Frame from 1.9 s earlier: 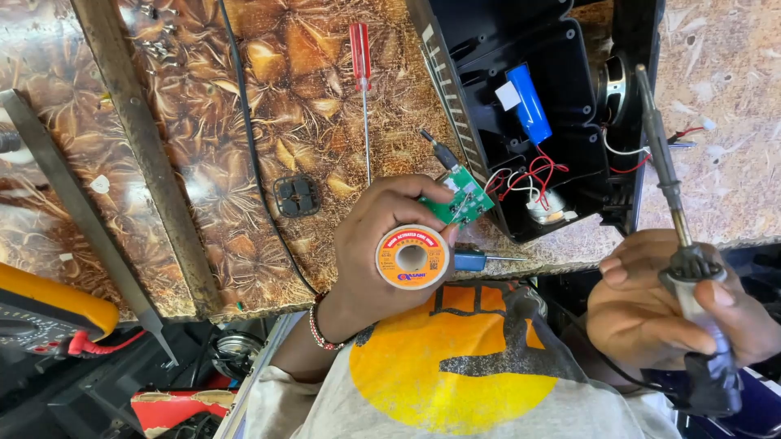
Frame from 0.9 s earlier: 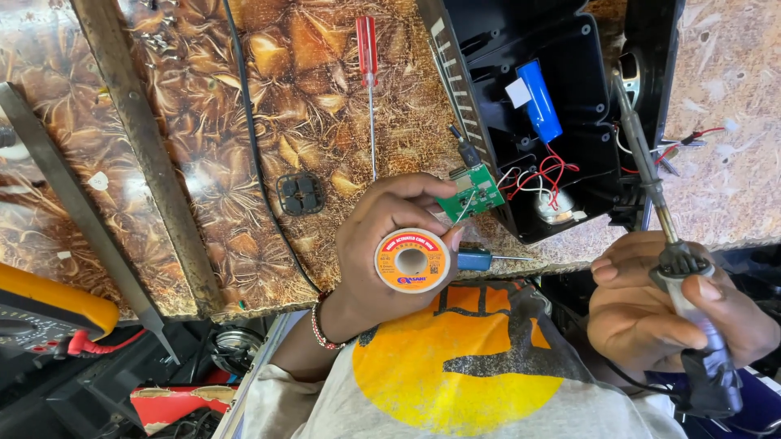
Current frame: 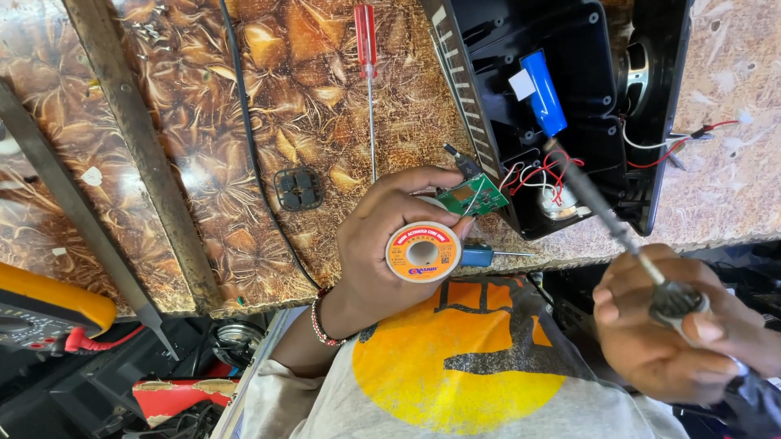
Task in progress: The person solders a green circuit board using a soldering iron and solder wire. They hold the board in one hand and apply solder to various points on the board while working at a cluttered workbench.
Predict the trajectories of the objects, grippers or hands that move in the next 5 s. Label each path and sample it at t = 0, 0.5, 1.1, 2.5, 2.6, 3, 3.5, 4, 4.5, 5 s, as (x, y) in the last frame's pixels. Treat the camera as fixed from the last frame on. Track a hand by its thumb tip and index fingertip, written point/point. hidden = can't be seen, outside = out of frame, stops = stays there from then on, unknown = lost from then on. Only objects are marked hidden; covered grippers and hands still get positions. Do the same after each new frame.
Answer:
soldering iron: (669, 295) (635, 274) (628, 271) (625, 268) (625, 269) (624, 269) (624, 269) (623, 267) (624, 268) (636, 277)
left hand: (470, 226)/(451, 217) (474, 226)/(453, 220) (472, 229)/(452, 223) (470, 226)/(448, 223) (469, 227)/(447, 224) (467, 227)/(446, 225) (468, 226)/(446, 223) (465, 225)/(445, 224) stops
right hand: (700, 365)/(691, 325) (714, 334)/(651, 326) (696, 320)/(618, 315) (694, 322)/(644, 313) (693, 321)/(631, 311) (691, 319)/(622, 311) (694, 320)/(636, 309) (693, 319)/(651, 307) (694, 319)/(645, 311) (717, 328)/(631, 340)

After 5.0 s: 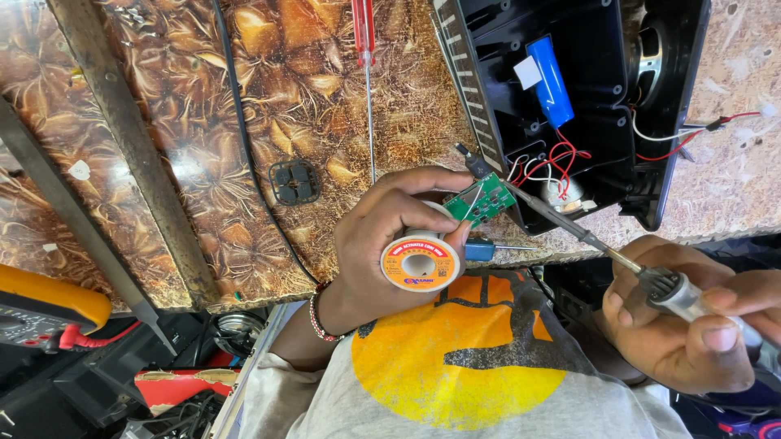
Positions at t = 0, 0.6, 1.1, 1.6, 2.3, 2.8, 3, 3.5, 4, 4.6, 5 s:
soldering iron: (646, 274) (626, 275) (626, 275) (626, 275) (621, 280) (619, 279) (619, 280) (619, 280) (636, 291) (652, 206) (652, 242)
orange solder wire spool: (420, 262) (419, 263) (420, 264) (417, 270) (418, 274) (419, 276) (419, 276) (419, 276) (422, 275) (463, 310) hidden
green circuit board: (482, 199) (480, 201) (479, 202) (481, 206) (487, 209) (489, 211) (490, 212) (489, 212) (493, 210) (538, 227) (532, 229)
left hand: (468, 225)/(446, 227) (470, 225)/(448, 227) (468, 225)/(448, 230) (472, 236)/(449, 233) (472, 242)/(450, 239) (476, 241)/(450, 240) (476, 241)/(450, 240) (474, 242)/(450, 241) (476, 243)/(453, 239) (519, 271)/(498, 270) (429, 247)/(439, 239)
right hand: (731, 328)/(638, 338) (678, 307)/(630, 322) (677, 308)/(630, 327) (678, 302)/(623, 320) (674, 313)/(619, 318) (673, 314)/(620, 317) (675, 315)/(618, 315) (674, 313)/(619, 318) (698, 345)/(639, 337) (567, 258)/(590, 262) (665, 334)/(606, 298)

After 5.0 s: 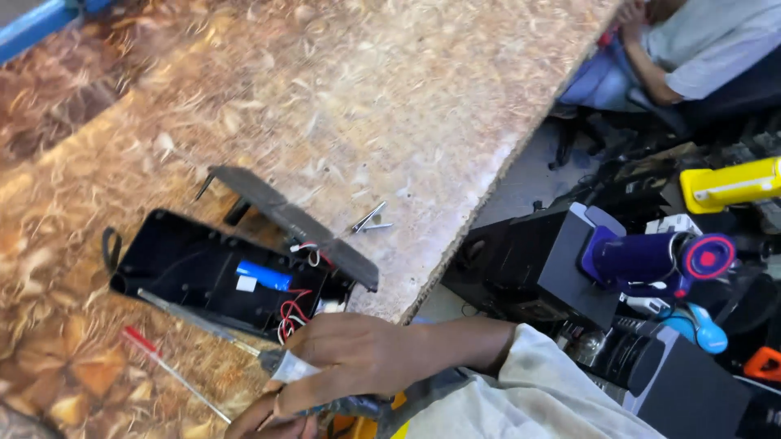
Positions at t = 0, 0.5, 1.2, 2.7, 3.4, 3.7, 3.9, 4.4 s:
soldering iron: (266, 357) (340, 346) (340, 366) (417, 321) (411, 320) (441, 311) (427, 318) (421, 320)
orange solder wire spool: hidden hidden outside outside (270, 436) outside stops
green circuit board: (279, 372) (305, 363) (290, 365) (272, 373) (266, 371) stops
left hand: (308, 413)/(311, 400) (279, 427)/(272, 421) (292, 420)/(288, 420) (298, 412)/(288, 411) (298, 400)/(280, 404) (295, 404)/(278, 411) stops
right hand: (320, 386)/(278, 398) (362, 381)/(344, 389) (377, 395)/(355, 405) (468, 307)/(433, 303) (453, 310)/(430, 309) (463, 293)/(460, 313) (453, 316)/(436, 294) (433, 311)/(433, 288)

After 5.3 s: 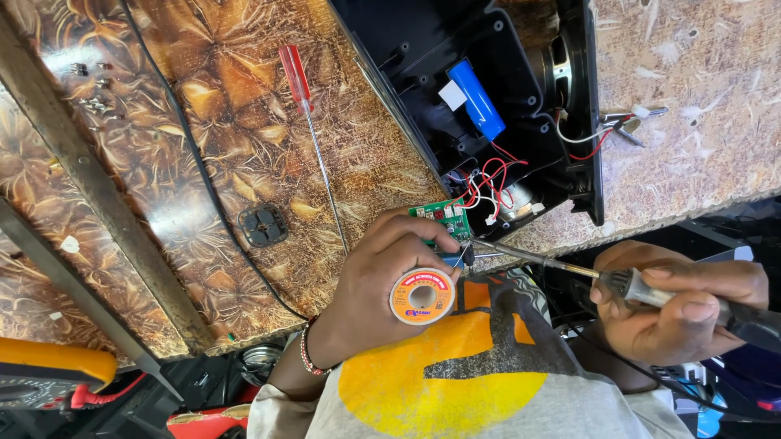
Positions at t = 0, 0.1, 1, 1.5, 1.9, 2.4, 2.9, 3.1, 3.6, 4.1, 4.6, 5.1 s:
soldering iron: (604, 277) (605, 278) (604, 278) (631, 292) (639, 297) (681, 314) (651, 217) (679, 242) (598, 145) (590, 111) (600, 154) (579, 160)
orange solder wire spool: (422, 296) (421, 297) (419, 303) (420, 304) (417, 307) (416, 326) (412, 320) (412, 352) (411, 294) (425, 293) (412, 285) (407, 280)
green circuit board: (442, 223) (440, 224) (442, 225) (442, 226) (444, 229) (483, 239) (508, 247) (543, 245) (513, 235) (487, 209) (501, 208) (485, 205)
small black connector plug: (469, 255) (467, 256) (467, 257) (469, 259) (473, 261) (528, 255) (548, 241) (539, 231) (515, 203) (486, 169) (469, 182) (430, 172)
left hand: (460, 280)/(444, 273) (459, 282)/(443, 274) (459, 284)/(440, 278) (460, 285)/(442, 280) (460, 295)/(443, 284) (472, 325)/(450, 312) (470, 312)/(456, 300) (482, 325)/(465, 321) (480, 298)/(462, 283) (485, 277)/(465, 269) (472, 262)/(451, 260) (451, 258)/(439, 252)
right hand: (659, 291)/(657, 270) (675, 297)/(654, 274) (634, 279)/(668, 270) (699, 331)/(699, 302) (752, 354)/(688, 290) (585, 345)/(597, 292) (543, 259)/(587, 271) (578, 301)/(601, 298) (527, 216)/(537, 207) (498, 182)/(524, 165) (506, 223)/(542, 206) (512, 223)/(525, 217)

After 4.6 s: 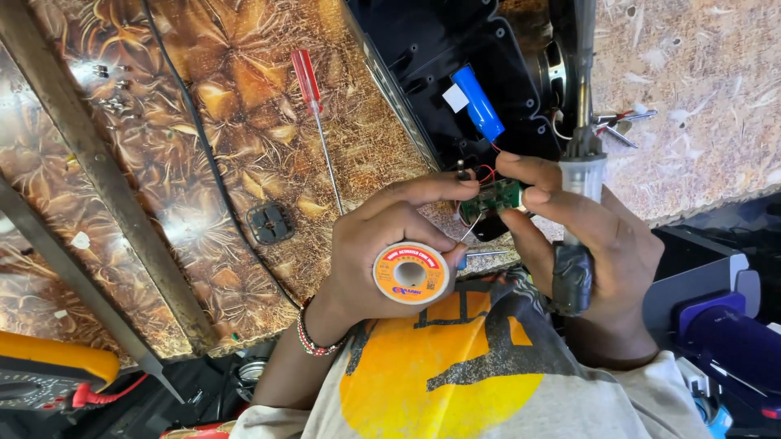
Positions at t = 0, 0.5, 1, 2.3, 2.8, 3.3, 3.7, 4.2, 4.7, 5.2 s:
soldering iron: (583, 146) (565, 154) (667, 304) (580, 274) (634, 303) (587, 285) (571, 279) (571, 274) (548, 277) (541, 286)
orange solder wire spool: (411, 273) (406, 268) (403, 257) (405, 254) (412, 256) (415, 256) (417, 256) (418, 257) (415, 256) (411, 258)
green circuit board: (494, 199) (480, 198) (477, 181) (473, 180) (477, 177) (479, 176) (480, 175) (480, 176) (476, 177) (473, 179)
small black connector plug: (464, 174) (428, 166) hidden hidden hidden hidden hidden hidden hidden hidden
left hand: (468, 250)/(448, 248) (449, 246)/(437, 242) (446, 231)/(432, 229) (445, 229)/(436, 222) (450, 230)/(439, 224) (452, 231)/(438, 227) (450, 234)/(441, 231) (451, 232)/(441, 230) (447, 234)/(444, 226) (445, 231)/(437, 228)
right hand: (500, 215)/(532, 195) (506, 217)/(517, 208) (761, 378)/(701, 307) (626, 326)/(615, 271) (627, 375)/(674, 325) (660, 333)/(633, 294) (619, 300)/(594, 284) (615, 281)/(597, 272) (582, 302)/(579, 266) (561, 334)/(577, 291)

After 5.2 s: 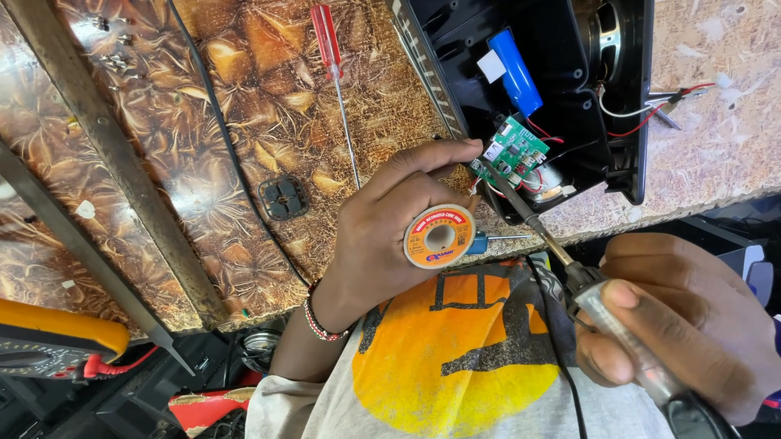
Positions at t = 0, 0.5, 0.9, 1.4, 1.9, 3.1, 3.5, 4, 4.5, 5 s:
soldering iron: (576, 272) (579, 274) (578, 272) (719, 224) (566, 139) (557, 143) (568, 153) (570, 129) (599, 144) (583, 135)
orange solder wire spool: (439, 237) (439, 239) (440, 239) (439, 245) (422, 276) (305, 157) stops
green circuit board: (511, 152) (512, 151) (513, 151) (522, 156) (494, 167) (502, 175) (506, 177) (491, 171) (496, 174) (486, 168)
small black connector plug: hidden hidden hidden hidden hidden (470, 216) (467, 207) (436, 200) (426, 184) (418, 171)
left hand: (477, 209)/(467, 206) (481, 213)/(467, 210) (480, 218)/(470, 209) (490, 219)/(477, 210) (476, 249)/(460, 243) (452, 241)/(439, 174) (463, 210)/(475, 179) (440, 209)/(452, 169) (438, 195)/(451, 162) (429, 177)/(446, 151)
right hand: (593, 323)/(620, 279) (591, 338)/(620, 287) (592, 339)/(617, 286) (680, 291)/(624, 201) (479, 210)/(503, 195) (489, 217)/(499, 208) (494, 225)/(509, 205) (474, 203)/(507, 184) (483, 203)/(513, 199) (478, 199)/(498, 194)

